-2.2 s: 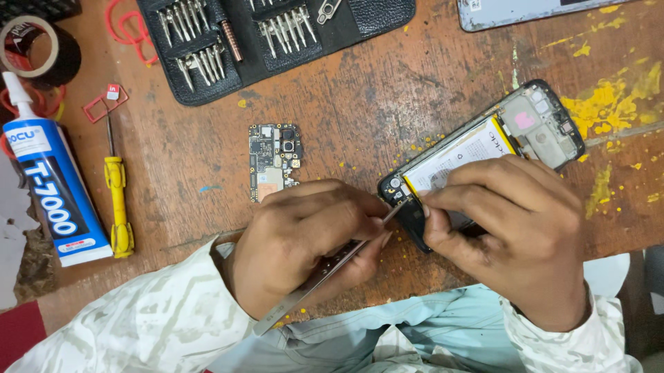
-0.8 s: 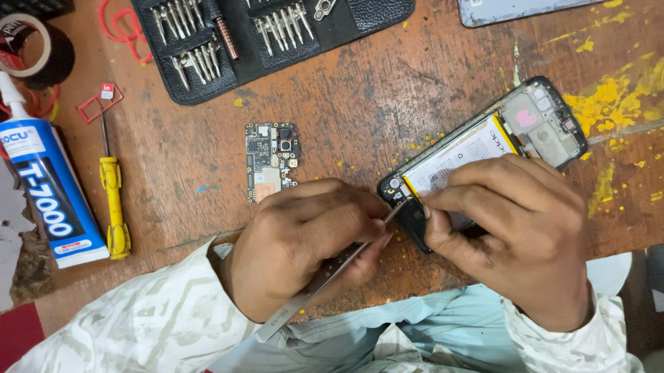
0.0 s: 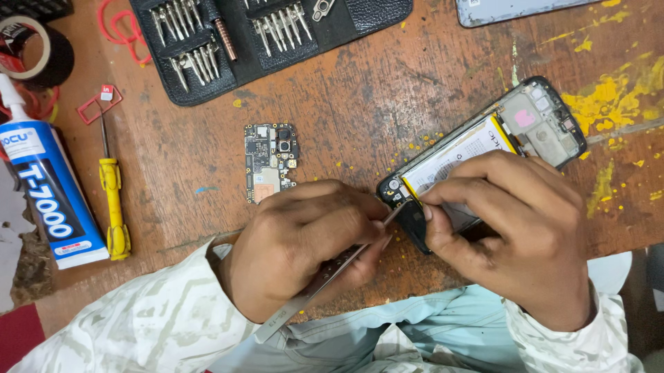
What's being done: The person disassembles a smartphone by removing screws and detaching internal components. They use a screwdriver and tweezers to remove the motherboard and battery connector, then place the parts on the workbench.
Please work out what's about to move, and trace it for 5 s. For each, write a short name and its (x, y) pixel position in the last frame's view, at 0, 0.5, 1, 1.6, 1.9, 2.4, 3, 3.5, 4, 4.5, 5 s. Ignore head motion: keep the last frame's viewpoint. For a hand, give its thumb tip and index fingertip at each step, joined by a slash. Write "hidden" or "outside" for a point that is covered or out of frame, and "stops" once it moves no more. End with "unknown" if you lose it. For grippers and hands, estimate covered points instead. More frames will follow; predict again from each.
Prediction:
left hand: (375, 249)/(374, 235) (375, 249)/(374, 235) (379, 250)/(376, 233) (373, 249)/(376, 234) (373, 247)/(376, 233) (371, 247)/(374, 232) (375, 251)/(378, 232) (376, 252)/(375, 235) (374, 255)/(375, 236) (371, 258)/(372, 239) (379, 239)/(383, 209)
right hand: (432, 211)/(437, 192) (430, 208)/(438, 191) (429, 206)/(437, 188) (427, 204)/(438, 192) (426, 204)/(436, 192) (426, 206)/(438, 192) (428, 206)/(437, 193) (426, 206)/(438, 192) (429, 203)/(437, 190) (432, 216)/(443, 197) (443, 236)/(449, 218)

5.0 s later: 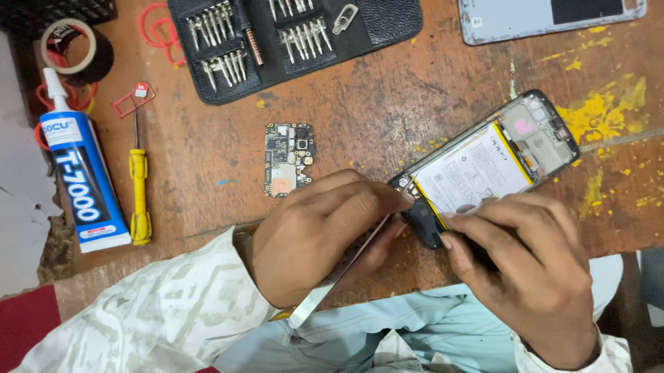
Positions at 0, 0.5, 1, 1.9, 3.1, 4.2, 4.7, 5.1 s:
metal tweezers: (353, 255) (379, 255) (367, 247) (372, 247) (374, 244) (377, 257) (360, 243) (349, 269)
left hand: (394, 232)/(400, 203) (418, 257)/(440, 198) (406, 238)/(421, 190) (393, 234)/(416, 183) (385, 227)/(418, 178) (402, 237)/(429, 201) (407, 232)/(417, 181) (392, 245)/(396, 235)
right hand: (452, 234)/(459, 217) (439, 252)/(453, 220) (443, 255)/(452, 235) (423, 260)/(435, 210) (442, 257)/(454, 235) (446, 254)/(450, 239) (447, 253)/(447, 236) (448, 253)/(446, 234)

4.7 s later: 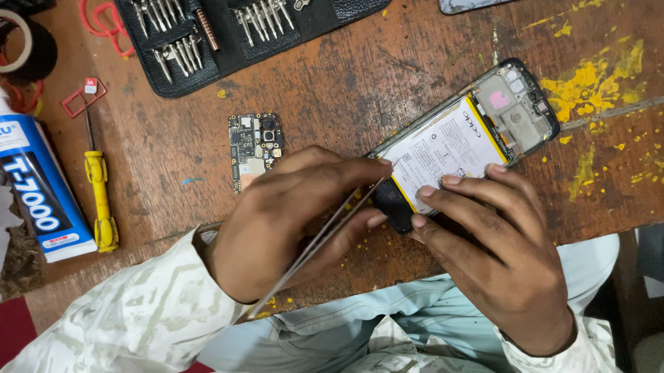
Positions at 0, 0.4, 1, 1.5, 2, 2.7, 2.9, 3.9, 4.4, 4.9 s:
metal tweezers: (325, 237) (316, 265) (314, 259) (313, 255) (314, 253) (315, 259) (316, 259) (315, 254) (314, 255) (308, 254)
opened smartphone with battery: (461, 147) (456, 147) (453, 146) (452, 146) (446, 148) stops
left hand: (375, 222)/(381, 168) (360, 237)/(364, 226) (357, 228)/(362, 210) (361, 232)/(360, 211) (358, 227)/(357, 209) (353, 231)/(350, 220) (354, 235)/(349, 226) (357, 224)/(349, 211) stops
right hand: (423, 241)/(420, 223) (424, 240)/(419, 221) (423, 241)/(416, 222) (421, 238)/(420, 222) (415, 226)/(427, 217) (414, 223)/(420, 205) (415, 221)/(420, 207) (414, 225)/(421, 209) (411, 224)/(420, 211) (416, 217)/(425, 208)

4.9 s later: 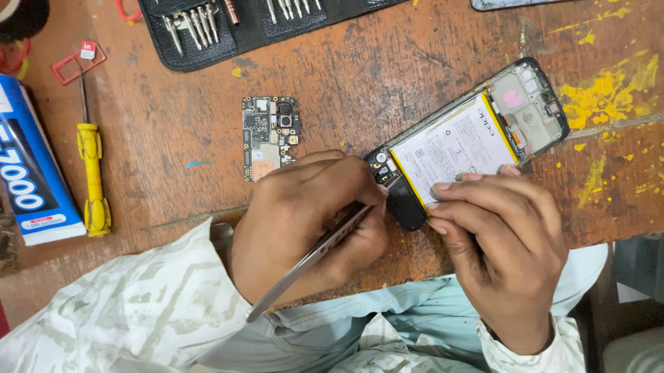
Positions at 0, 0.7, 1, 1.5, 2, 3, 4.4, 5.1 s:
metal tweezers: (324, 248) (329, 254) (321, 252) (320, 253) (324, 255) (334, 259) (331, 242) (332, 247)
left hand: (373, 222)/(367, 208) (373, 227)/(375, 213) (365, 223)/(366, 209) (366, 223)/(367, 211) (370, 225)/(368, 219) (376, 238)/(377, 228) (369, 218)/(373, 196) (370, 222)/(374, 202)
right hand: (430, 216)/(441, 207) (428, 219)/(440, 210) (428, 220)/(441, 211) (429, 221)/(441, 211) (428, 222)/(439, 214) (420, 224)/(432, 208) (429, 222)/(428, 205) (428, 220)/(419, 193)

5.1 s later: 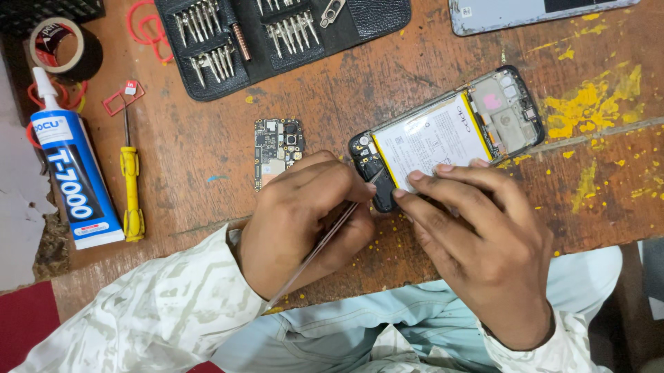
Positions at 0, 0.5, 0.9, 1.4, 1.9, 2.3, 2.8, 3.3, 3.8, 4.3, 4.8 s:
metal tweezers: (324, 239) (325, 244) (322, 242) (319, 236) (319, 239) (319, 239) (324, 246) (325, 251) (325, 252) (325, 259) (330, 260)
left hand: (359, 218)/(359, 198) (357, 221)/(362, 201) (357, 219)/(360, 200) (356, 214)/(354, 195) (358, 216)/(356, 197) (357, 217)/(356, 199) (360, 221)/(362, 206) (360, 226)/(361, 214) (359, 232)/(360, 218) (361, 242)/(365, 221) (359, 244)/(366, 220)

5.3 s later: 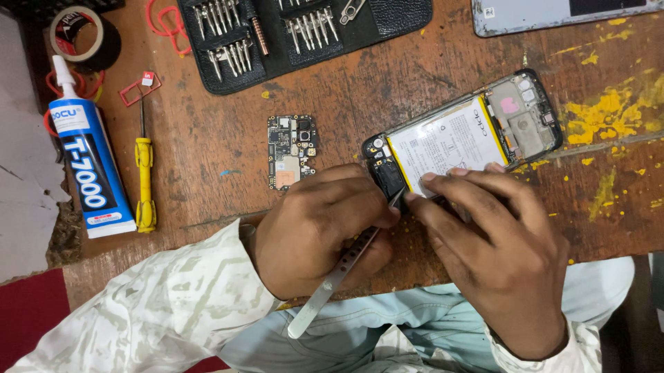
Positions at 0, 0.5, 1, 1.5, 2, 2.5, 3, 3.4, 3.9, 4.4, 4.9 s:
metal tweezers: (348, 262) (342, 253) (342, 255) (337, 253) (338, 249) (338, 249) (337, 248) (340, 257) (335, 251) (334, 249) (355, 231)
left hand: (379, 244)/(385, 220) (375, 233)/(380, 221) (378, 239)/(381, 226) (374, 240)/(375, 224) (375, 233)/(376, 219) (372, 233)/(375, 221) (373, 230)/(375, 218) (373, 231)/(374, 222) (374, 228)/(372, 218) (373, 224)/(371, 214) (378, 220)/(398, 185)
right hand: (431, 224)/(419, 196) (431, 228)/(415, 199) (430, 227)/(417, 201) (430, 226)/(425, 204) (429, 228)/(419, 200) (431, 230)/(419, 201) (432, 230)/(418, 202) (432, 232)/(418, 203) (434, 233)/(419, 204) (432, 231)/(421, 205) (431, 229)/(424, 209)

